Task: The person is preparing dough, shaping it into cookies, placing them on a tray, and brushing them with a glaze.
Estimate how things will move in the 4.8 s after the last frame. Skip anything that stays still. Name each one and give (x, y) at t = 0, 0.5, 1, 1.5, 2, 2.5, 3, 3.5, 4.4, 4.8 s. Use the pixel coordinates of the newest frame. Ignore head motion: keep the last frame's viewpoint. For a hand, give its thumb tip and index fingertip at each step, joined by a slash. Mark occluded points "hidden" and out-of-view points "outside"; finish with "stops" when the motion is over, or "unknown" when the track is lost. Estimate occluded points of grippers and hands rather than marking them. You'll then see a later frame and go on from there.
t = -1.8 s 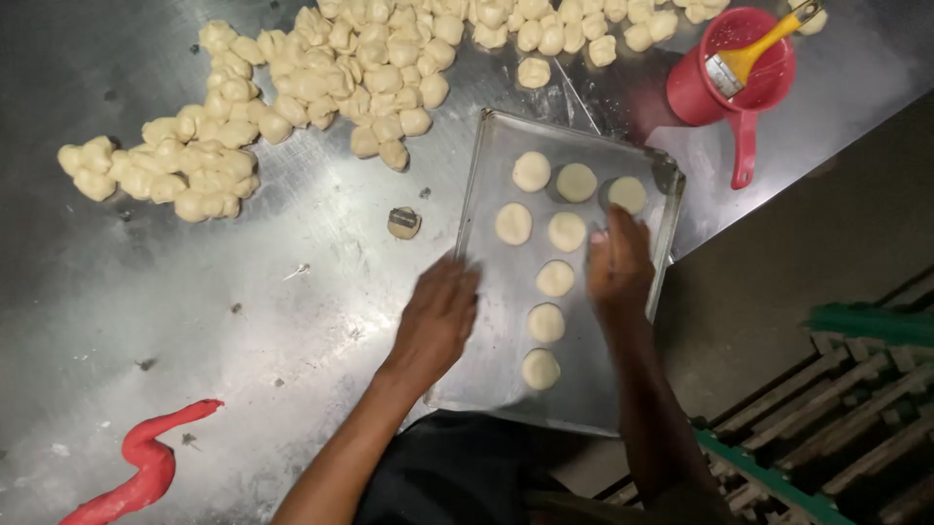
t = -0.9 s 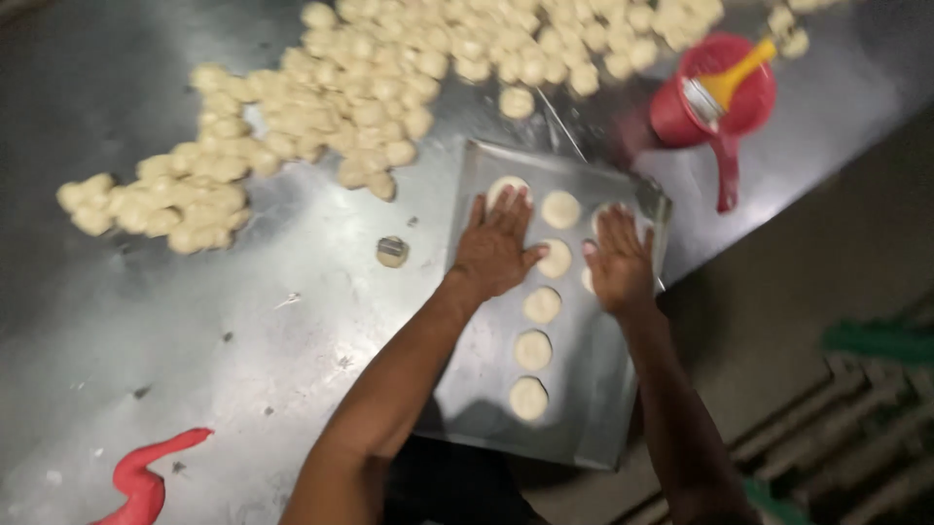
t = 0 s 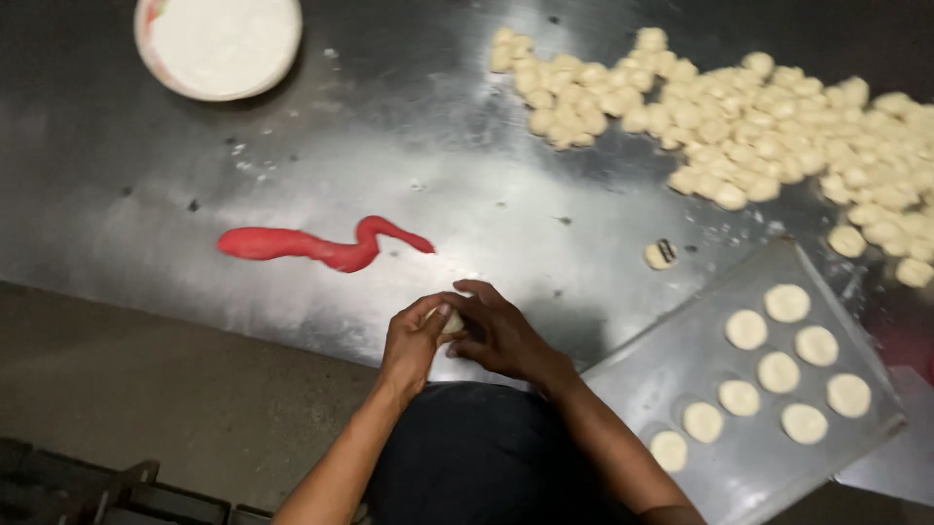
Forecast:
red dough rope: (327, 252) (308, 284) stops
pale dough piece: (450, 322) (315, 357) (448, 304) (520, 310) (515, 324) (523, 316) (496, 337) (489, 349) (496, 358) (499, 361)
small red dough piece: hidden hidden (465, 304) (507, 328) (515, 341) (523, 331) hidden hidden hidden hidden
left hand: (440, 307)/(447, 293) (282, 368)/(278, 350) (395, 306)/(412, 298) (490, 340)/(509, 313) (507, 337)/(514, 320) (525, 331)/(524, 309) (472, 354)/(495, 331) (458, 376)/(496, 343) (403, 326)/(423, 313) (438, 337)/(457, 328)
right hand: (466, 327)/(460, 290) (380, 277)/(383, 261) (475, 300)/(474, 292) (512, 337)/(520, 329) (532, 348)/(517, 324) (524, 353)/(529, 314) (494, 366)/(489, 340) (490, 367)/(500, 356) (520, 314)/(572, 313) (499, 363)/(511, 360)

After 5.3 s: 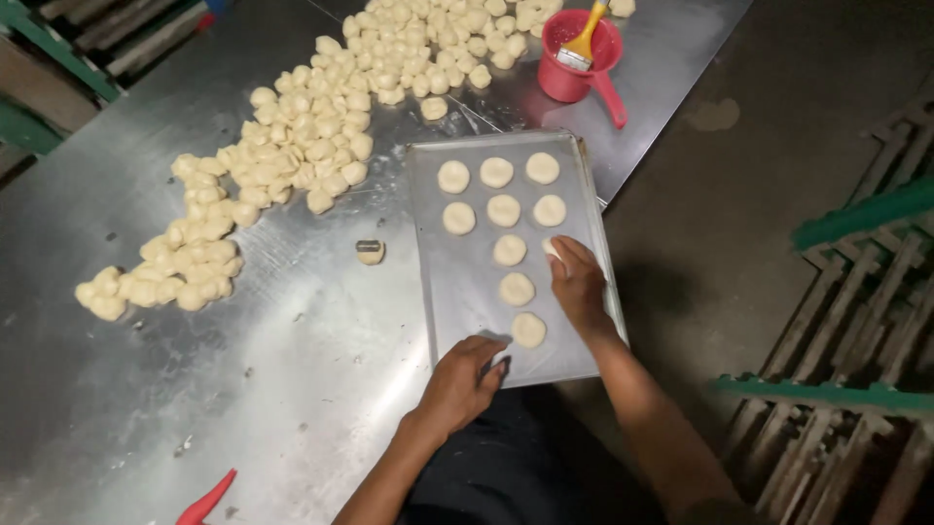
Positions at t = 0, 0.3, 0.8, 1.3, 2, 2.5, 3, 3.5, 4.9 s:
pale dough piece: (553, 249) (540, 231) (526, 250) stops
clump of pale dough balls: (201, 277) (201, 277) (201, 277) (201, 277) (251, 352) (256, 359) stops
clump of pale dough balls: (198, 182) (198, 182) (198, 182) (198, 182) (198, 182) (180, 193) (171, 203) (203, 279) (188, 319)
clump of pale dough balls: (131, 286) (131, 286) (131, 286) (131, 286) (131, 286) (131, 286) (131, 286) (131, 286) (105, 373)
left hand: (501, 369)/(505, 344) (430, 372)/(426, 348) (307, 514)/(295, 503) (234, 327)/(163, 304) (251, 391)/(230, 348) (223, 257)/(182, 214) (214, 239)/(188, 212) (198, 338)/(185, 309) (87, 434)/(49, 448)
right hand: (554, 260)/(556, 243) (540, 259)/(543, 233) (293, 294)/(280, 281) (228, 242)/(240, 250) (268, 319)/(280, 313) (175, 178)/(162, 171) (132, 187)/(147, 170) (262, 259)/(263, 253) (185, 286)/(176, 275)

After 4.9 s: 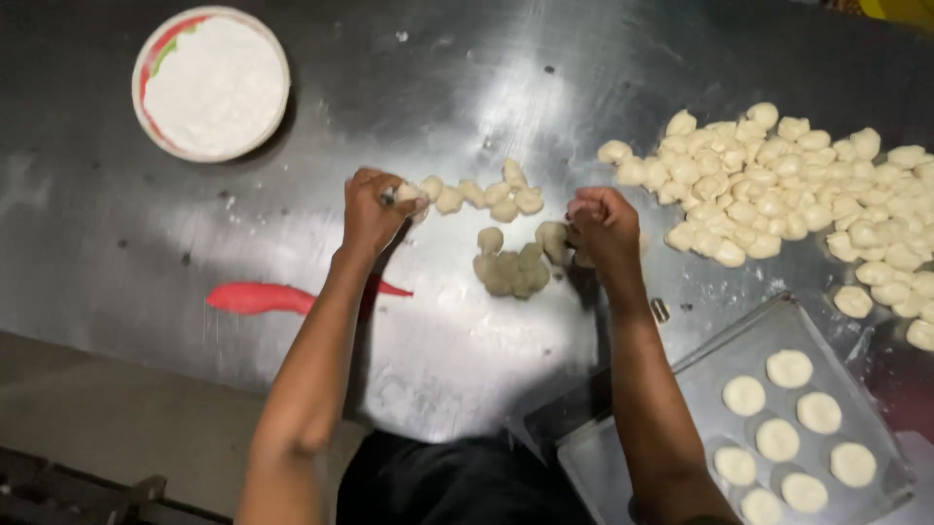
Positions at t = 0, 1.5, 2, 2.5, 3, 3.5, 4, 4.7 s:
red dough rope: (292, 299) (317, 359) (205, 357) (205, 357) (205, 357) (262, 343) (284, 347) (284, 347)
pale dough piece: (409, 195) (305, 325) (312, 324) (316, 346) (308, 359) (290, 359) (299, 364) (320, 414)
clump of pale dough balls: (556, 241) (572, 274) stops
clump of pale dough balls: (476, 193) (441, 227) stops
left hand: (421, 203)/(403, 186) (289, 305)/(333, 293) (314, 333)/(329, 299) (315, 351)/(332, 329) (319, 373)/(337, 348) (311, 367)/(320, 356) (308, 375)/(324, 353) (410, 426)/(421, 405)
right hand: (570, 205)/(575, 190) (409, 341)/(418, 311) (343, 337)/(357, 314) (359, 340)/(363, 323) (327, 374)/(336, 350) (391, 326)/(396, 306) (312, 378)/(319, 351) (415, 454)/(486, 386)

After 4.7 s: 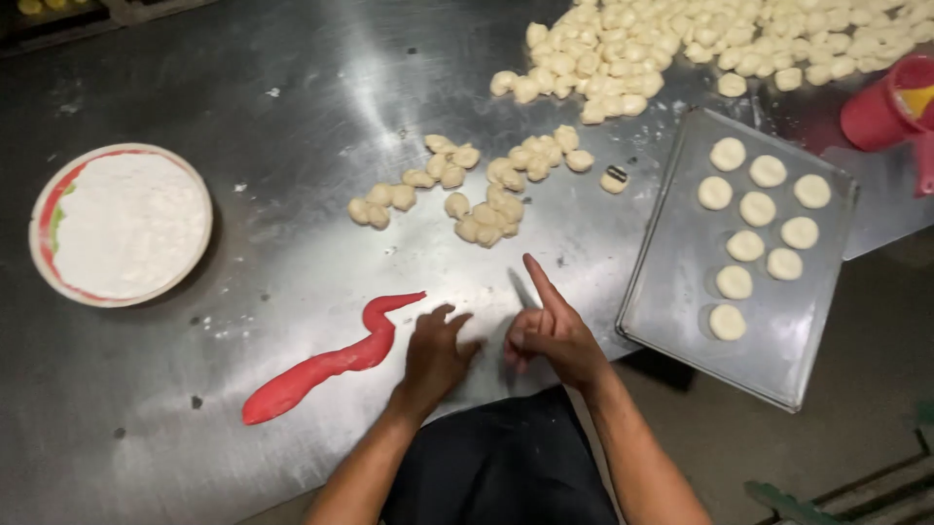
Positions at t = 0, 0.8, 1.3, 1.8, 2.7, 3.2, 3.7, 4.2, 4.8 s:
red dough rope: (341, 360) (341, 360) (341, 360) (341, 360) (341, 360) (312, 358) (310, 357) (327, 348) (316, 362)
pale dough piece: (428, 348) (513, 357) (449, 348) (469, 340) (340, 358) (316, 384) (329, 371) (335, 361) (405, 364)
small red dough piece: hidden hidden hidden hidden hidden hidden hidden (402, 305) (485, 311)
small pale dough scrap: hidden hidden hidden hidden (580, 239) (558, 252) stops
left hand: (491, 338)/(487, 321) (554, 244)/(557, 233) (450, 342)/(434, 336) (471, 349)/(462, 335) (341, 361)/(324, 330) (316, 388)/(308, 373) (328, 376)/(325, 360) (332, 364)/(332, 351) (415, 356)/(417, 356)
right hand: (517, 333)/(532, 256) (783, 415)/(663, 301) (532, 317)/(510, 297) (484, 348)/(479, 322) (590, 243)/(583, 220) (379, 305)/(363, 286) (441, 302)/(436, 297) (395, 314)/(403, 301) (479, 319)/(481, 310)

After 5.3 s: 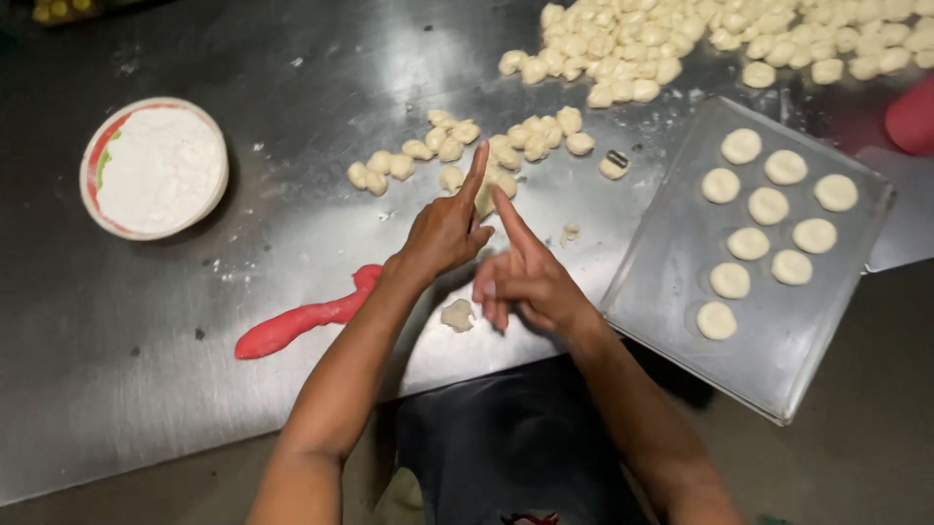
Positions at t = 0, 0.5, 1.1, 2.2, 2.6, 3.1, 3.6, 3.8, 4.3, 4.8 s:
red dough rope: (321, 312) (321, 312) (321, 312) (321, 312) (321, 312) (321, 312) (300, 302) stops
pale dough piece: (458, 315) (458, 315) (458, 315) (465, 300) (448, 275) (338, 309) (319, 292) (311, 292) (428, 252) (528, 250)
small red dough piece: hidden hidden hidden (509, 266) (456, 293) (534, 279) (507, 270) (495, 266) (462, 255) (535, 261)
left hand: (488, 238)/(474, 144) (515, 212)/(492, 108) (560, 294)/(610, 174) (466, 304)/(467, 297) (442, 287)/(458, 273) (332, 303)/(343, 297) (310, 287)/(324, 285) (306, 289)/(317, 287) (436, 275)/(432, 243) (529, 269)/(525, 241)
right hand: (487, 286)/(496, 191) (537, 317)/(521, 218) (609, 89)/(583, 159) (504, 280)/(501, 268) (450, 297)/(454, 282) (536, 283)/(539, 265) (374, 269)/(370, 252) (371, 261)/(368, 253) (460, 263)/(461, 229) (547, 263)/(555, 218)

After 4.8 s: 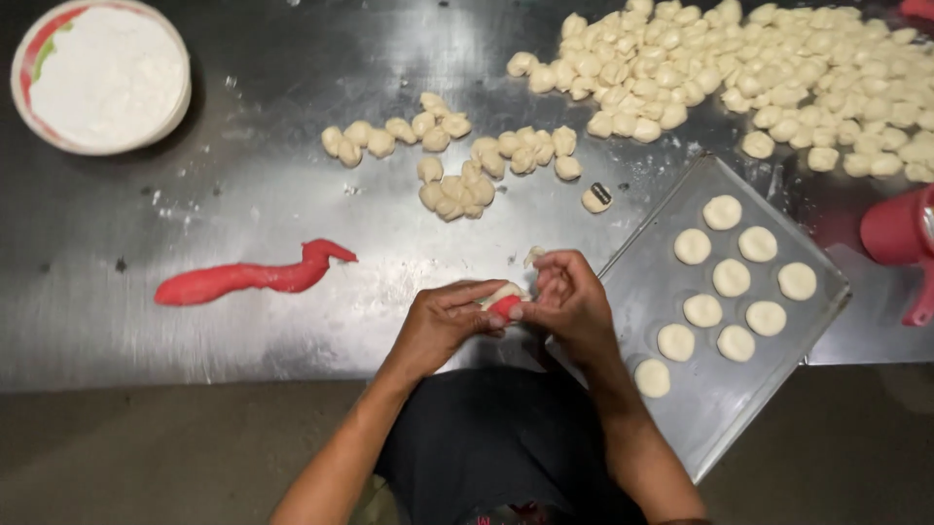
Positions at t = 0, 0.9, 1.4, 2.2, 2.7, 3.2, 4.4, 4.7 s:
pale dough disc: (765, 318) (765, 318) (765, 318) (765, 318) (765, 318) (765, 318) (765, 318) (829, 337)
pale dough piece: (501, 296) (466, 307) (446, 303) hidden hidden (468, 306) (728, 300) (738, 300)
pale dough disc: (692, 246) (692, 246) (692, 246) (692, 246) (692, 246) (692, 246) (758, 266) (757, 263)
left hand: (496, 316)/(501, 285) (461, 302)/(458, 297) (437, 297)/(439, 293) (433, 326)/(453, 283) (375, 292)/(390, 275) (443, 297)/(458, 281) (768, 260)/(765, 244) (779, 286)/(791, 275)
right hand: (517, 310)/(537, 267) (469, 317)/(467, 294) (446, 319)/(441, 287) (460, 315)/(464, 309) (454, 264)/(493, 238) (464, 304)/(484, 286) (848, 358)/(875, 358) (853, 351)/(869, 343)

